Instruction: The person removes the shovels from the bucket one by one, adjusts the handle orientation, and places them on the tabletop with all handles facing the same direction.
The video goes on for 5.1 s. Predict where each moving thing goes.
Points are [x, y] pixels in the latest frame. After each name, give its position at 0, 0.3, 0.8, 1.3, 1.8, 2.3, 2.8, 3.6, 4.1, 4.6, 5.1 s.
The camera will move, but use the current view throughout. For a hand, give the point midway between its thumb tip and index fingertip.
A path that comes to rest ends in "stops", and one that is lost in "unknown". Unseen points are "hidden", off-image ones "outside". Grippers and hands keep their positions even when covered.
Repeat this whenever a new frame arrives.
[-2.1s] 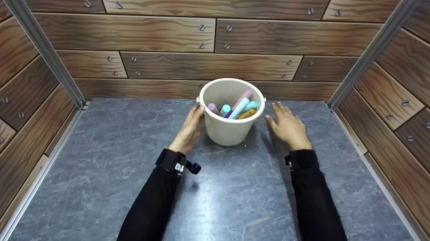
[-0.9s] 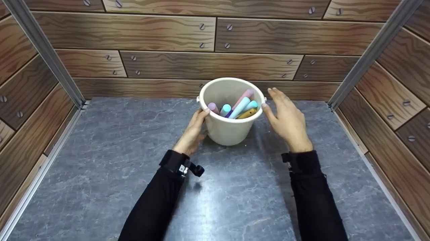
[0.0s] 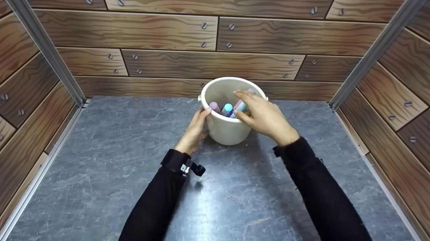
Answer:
blue toy shovel: [226, 110] [226, 110] [227, 110] [227, 110] [229, 108] [235, 105] [239, 100] [243, 91] [250, 84] [262, 81] [271, 78]
right hand: [240, 107] [232, 109] [228, 115] [233, 112] [236, 109] [242, 103] [248, 96] [256, 87] [263, 83] [277, 81] [288, 79]

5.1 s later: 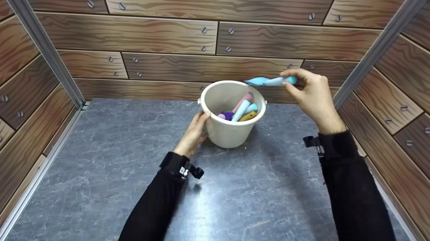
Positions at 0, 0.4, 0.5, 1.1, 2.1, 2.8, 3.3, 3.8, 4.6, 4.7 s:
blue toy shovel: [270, 82] [276, 83] [278, 84] [287, 89] [298, 101] [302, 106] [305, 112] [305, 117] [299, 119] [298, 119]
right hand: [286, 83] [292, 87] [293, 88] [300, 97] [309, 106] [311, 110] [313, 114] [313, 120] [307, 128] [306, 128]

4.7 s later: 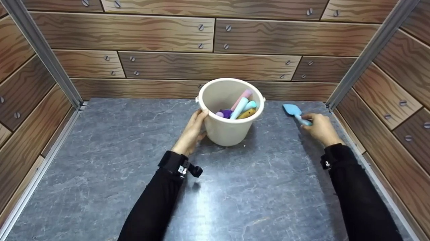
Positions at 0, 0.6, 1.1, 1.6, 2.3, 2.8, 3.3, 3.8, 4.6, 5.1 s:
right hand: [305, 125] [304, 129] [303, 121] [296, 114] [287, 105] [280, 101] [267, 101] [254, 101] [244, 111] [243, 116]

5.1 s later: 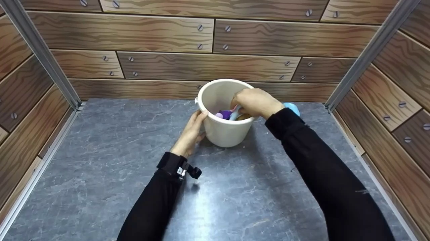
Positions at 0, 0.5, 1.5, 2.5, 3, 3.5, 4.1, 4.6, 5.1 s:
blue toy shovel: [235, 113] [234, 114] [234, 111] [235, 103] [241, 97] [243, 91] [246, 86] [252, 80] [260, 76]
right hand: [242, 117] [244, 119] [246, 112] [252, 98] [261, 90] [262, 86] [265, 82] [275, 77] [281, 76]

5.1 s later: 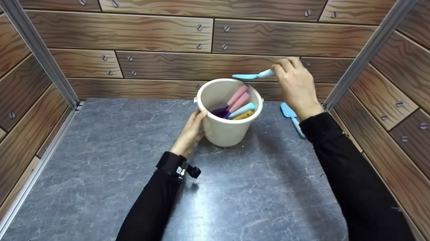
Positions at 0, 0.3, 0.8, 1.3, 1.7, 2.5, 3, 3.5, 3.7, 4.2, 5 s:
blue toy shovel: [259, 76] [263, 76] [269, 80] [273, 86] [275, 92] [277, 102] [278, 106] [279, 110] stops
right hand: [280, 75] [285, 76] [291, 80] [293, 87] [297, 94] [296, 104] [295, 109] [296, 112] [296, 113] [293, 117] [288, 124]

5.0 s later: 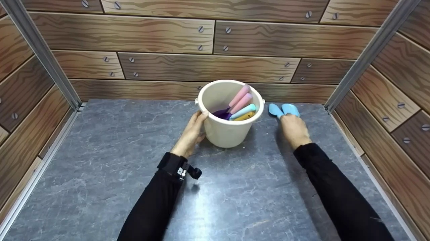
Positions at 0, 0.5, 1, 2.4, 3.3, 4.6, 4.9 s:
right hand: [289, 125] [285, 127] [283, 133] [279, 105] [260, 95] [248, 96] [247, 97]

